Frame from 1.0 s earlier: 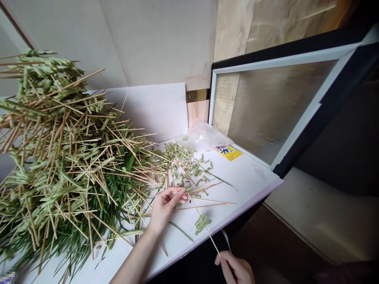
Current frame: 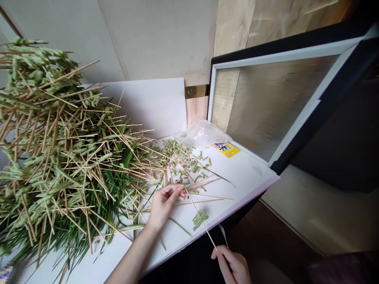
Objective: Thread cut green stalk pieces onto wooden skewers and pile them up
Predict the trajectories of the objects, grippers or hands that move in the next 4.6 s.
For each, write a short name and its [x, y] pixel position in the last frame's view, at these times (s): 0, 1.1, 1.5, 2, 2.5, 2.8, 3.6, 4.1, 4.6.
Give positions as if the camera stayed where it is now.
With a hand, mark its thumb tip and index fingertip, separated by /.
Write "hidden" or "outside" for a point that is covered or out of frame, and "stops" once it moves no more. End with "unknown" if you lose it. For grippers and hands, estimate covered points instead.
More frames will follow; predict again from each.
wooden skewer with green stalk pieces: [200, 219] [200, 219] [200, 218] [201, 219] [201, 219] [201, 218] [208, 213] [207, 214] [204, 216]
cut green stalk piece: [184, 186] [183, 186] [184, 186] [185, 188] [185, 186] [185, 188] [205, 208] hidden hidden
left hand: [184, 189]/[185, 189] [183, 188]/[184, 187] [183, 188]/[184, 187] [185, 190]/[186, 192] [185, 188]/[184, 189] [186, 190]/[184, 195] [205, 206]/[200, 213] [194, 194]/[192, 194] [191, 192]/[188, 193]
right hand: [218, 253]/[212, 261] [218, 253]/[213, 262] [218, 253]/[213, 262] [219, 254]/[214, 264] [219, 254]/[214, 262] [218, 254]/[213, 264] [222, 246]/[216, 255] [222, 248]/[216, 259] [219, 251]/[214, 262]

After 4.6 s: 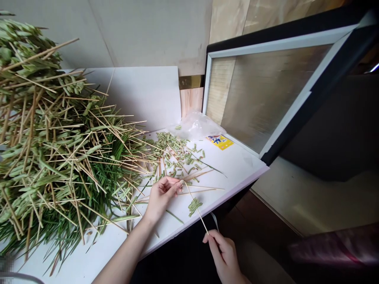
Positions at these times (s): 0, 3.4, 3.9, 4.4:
wooden skewer with green stalk pieces: [196, 206] hidden hidden [166, 168]
left hand: [183, 183]/[180, 184] [184, 192]/[178, 184] [184, 194]/[179, 180] [136, 170]/[141, 168]

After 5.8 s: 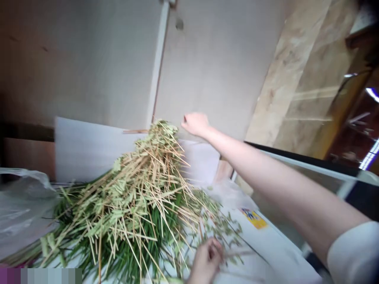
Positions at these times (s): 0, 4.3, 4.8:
left hand: [227, 251]/[223, 255] [225, 251]/[226, 255] [227, 265]/[233, 260]

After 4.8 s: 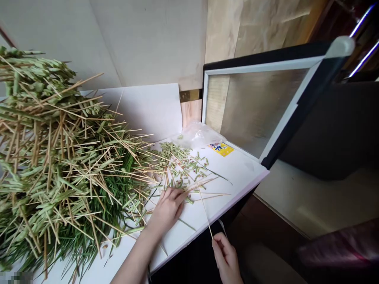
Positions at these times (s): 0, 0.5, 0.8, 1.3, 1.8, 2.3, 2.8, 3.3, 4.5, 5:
thin wooden skewer: [205, 211] [198, 217] [192, 223] [195, 222] stops
left hand: [181, 203]/[189, 196] [182, 200]/[184, 200] [178, 193]/[177, 194] [177, 195]/[176, 189] [176, 197]/[177, 192] [177, 199]/[179, 196] [175, 198]/[177, 193] [175, 197]/[177, 194] [177, 196]/[180, 192] [177, 192]/[175, 188]
right hand: [213, 239]/[211, 247] [212, 247]/[214, 260] [210, 255]/[212, 267] [211, 255]/[213, 266] [212, 256]/[213, 267] [212, 256]/[213, 268] [212, 257]/[213, 268] [214, 259]/[214, 270] stops

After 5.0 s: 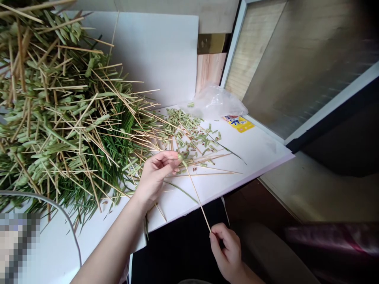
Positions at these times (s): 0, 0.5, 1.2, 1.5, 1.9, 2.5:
cut green stalk piece: [181, 159] [185, 160] [186, 163] [187, 164] [188, 164] [200, 177]
left hand: [181, 161]/[179, 156] [184, 164]/[182, 157] [186, 170]/[185, 163] [185, 171]/[186, 165] [188, 168]/[187, 163] [200, 180]/[200, 180]

